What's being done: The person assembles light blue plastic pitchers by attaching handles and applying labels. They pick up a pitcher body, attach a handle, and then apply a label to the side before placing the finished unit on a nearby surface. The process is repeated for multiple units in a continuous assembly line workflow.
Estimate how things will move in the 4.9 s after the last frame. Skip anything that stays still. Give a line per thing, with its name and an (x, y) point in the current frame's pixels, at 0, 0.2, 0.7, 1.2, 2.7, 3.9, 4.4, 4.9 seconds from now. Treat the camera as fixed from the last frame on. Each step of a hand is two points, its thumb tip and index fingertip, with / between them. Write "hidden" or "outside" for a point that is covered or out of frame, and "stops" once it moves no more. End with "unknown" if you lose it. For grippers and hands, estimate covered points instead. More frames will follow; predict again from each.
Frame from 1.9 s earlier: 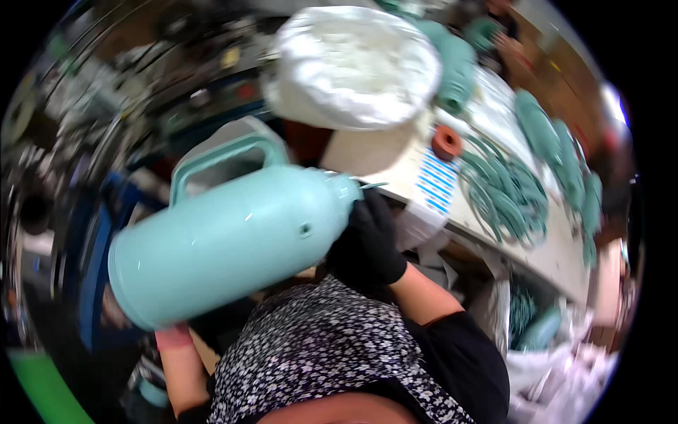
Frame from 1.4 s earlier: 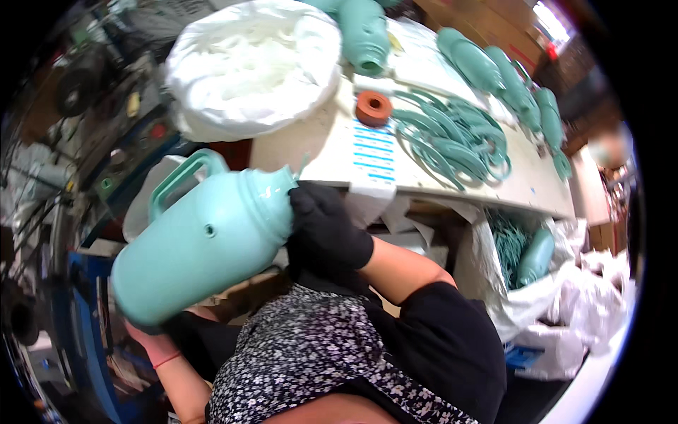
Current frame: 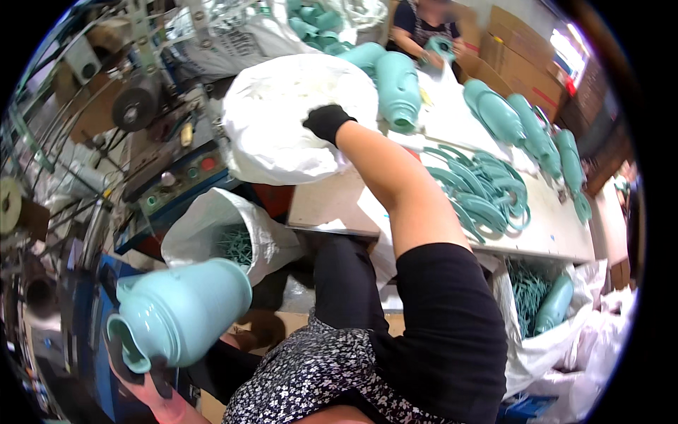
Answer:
light blue plastic pitcher: (182, 311) (223, 328) (299, 308) (294, 303) (283, 280) (274, 293) (258, 286) (241, 292)
curved light blue handle: hidden hidden hidden hidden hidden hidden (507, 173) (260, 355)
left hand: (155, 358)/(112, 330) (200, 355)/(176, 337) (307, 324)/(284, 274) (339, 343)/(355, 299) (230, 286)/(213, 250) (184, 291)/(179, 246) (165, 293)/(155, 251) (212, 304)/(157, 268)
right hand: (310, 122)/(309, 124) (315, 103)/(321, 95) (323, 318)/(308, 308) (354, 341)/(348, 339) (304, 260)/(282, 205) (487, 203)/(494, 194) (531, 197)/(528, 199) (301, 317)/(283, 263)

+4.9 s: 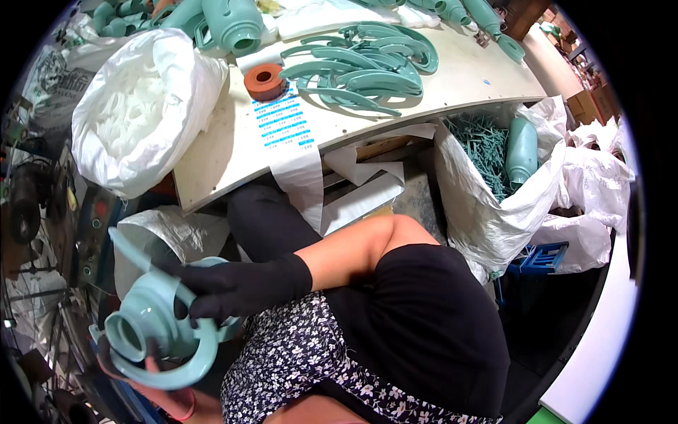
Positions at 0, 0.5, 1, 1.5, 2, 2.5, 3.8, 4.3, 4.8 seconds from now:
light blue plastic pitcher: (164, 313) (183, 335) (185, 343) (227, 283) (200, 316) (211, 188) hidden hidden hidden
curved light blue handle: (185, 373) (66, 198) (82, 283) (117, 272) (110, 251) (172, 173) hidden hidden hidden
left hand: (146, 340)/(97, 340) (192, 389)/(120, 406) (198, 392)/(126, 346) (152, 322)/(161, 311) (150, 307)/(133, 303) (132, 366)/(111, 333) outside outside outside
right hand: (201, 318)/(157, 278) (137, 231)/(133, 248) (152, 289)/(144, 289) (191, 246)/(184, 252) (216, 333)/(157, 323) (303, 129)/(296, 110) (177, 228)/(164, 212) (171, 245)/(154, 239) (179, 287)/(165, 283)

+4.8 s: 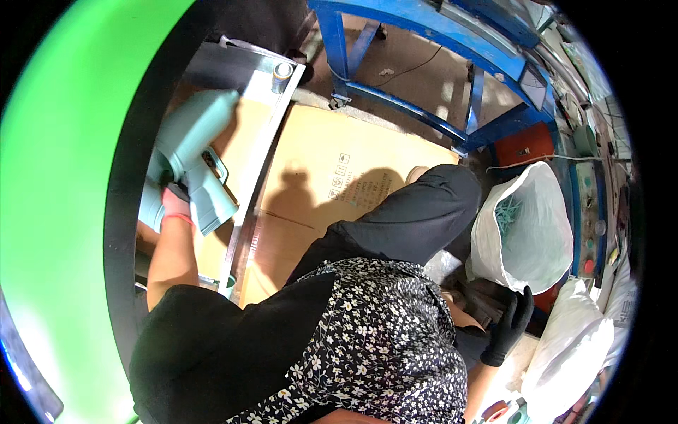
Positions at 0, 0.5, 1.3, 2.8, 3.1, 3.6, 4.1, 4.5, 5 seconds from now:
light blue plastic pitcher: (193, 129) (537, 335) (530, 383) (558, 401) outside outside outside (490, 418) (483, 361)
left hand: (171, 172)/(172, 165) (430, 166)/(445, 158) (450, 223)/(460, 223) (537, 343)/(591, 283) (483, 342)/(523, 326) (451, 383)/(481, 387) (443, 380)/(470, 388) (513, 305)/(529, 299) (507, 255)/(517, 254)
right hand: (515, 301)/(527, 287) (521, 354)/(528, 335) (492, 394)/(483, 385) (558, 375)/(557, 379) (507, 372)/(521, 375) (447, 388)/(452, 382) (441, 379)/(443, 375) (428, 388)/(432, 387) (459, 394)/(460, 398)

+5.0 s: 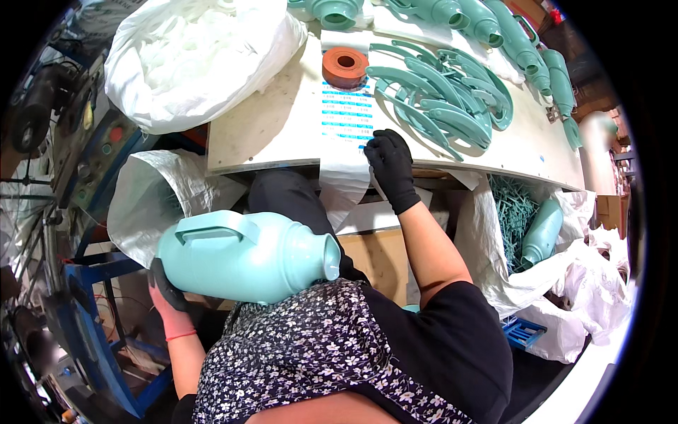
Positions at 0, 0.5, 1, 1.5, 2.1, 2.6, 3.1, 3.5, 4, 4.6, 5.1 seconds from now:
light blue plastic pitcher: (246, 258) (190, 258) (153, 302) (146, 323) (161, 282) (161, 307) (128, 385) (197, 312) (152, 376) (161, 227) outside
curved light blue handle: hidden hidden hidden hidden (456, 122) (243, 15) (89, 279) (108, 229) (96, 237) (112, 237) outside
small blue and white label: (364, 149) (190, 251) (157, 283) hidden hidden hidden hidden hidden hidden hidden hidden
left hand: (167, 270)/(161, 256) (135, 269)/(112, 235) (127, 309)/(112, 295) (110, 351)/(53, 279) (137, 322)/(79, 294) (175, 348)/(97, 316) (222, 388)/(143, 371) (157, 308)/(144, 290) (130, 287)/(118, 265) (106, 322)/(95, 288) (158, 277)/(151, 254)
right hand: (366, 152)/(372, 145) (217, 236)/(162, 173) (279, 302)/(245, 259) (192, 361)/(177, 372) (416, 121)/(416, 112) (298, 93)/(310, 73) (142, 270)/(141, 258) (192, 223)/(182, 227) (225, 367)/(156, 356) (279, 190)/(297, 113) outside/(444, 13)

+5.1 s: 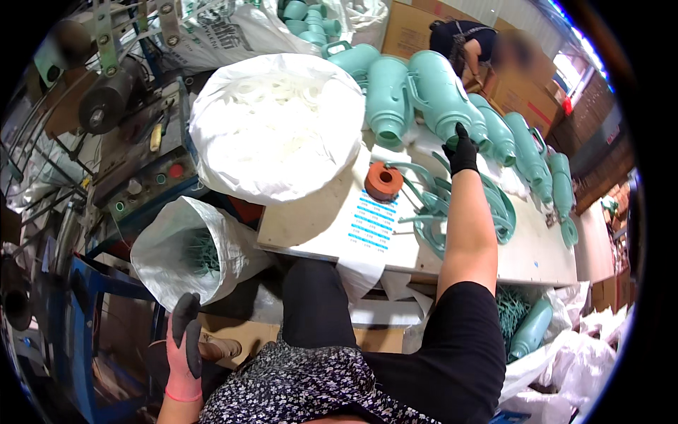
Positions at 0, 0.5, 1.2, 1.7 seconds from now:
light blue plastic pitcher: (440, 93) (429, 81) hidden hidden
left hand: (191, 322)/(187, 298) (183, 355)/(180, 340) outside outside
right hand: (456, 124)/(469, 136) (427, 119)/(438, 103) (227, 296)/(220, 274) (209, 311)/(195, 295)

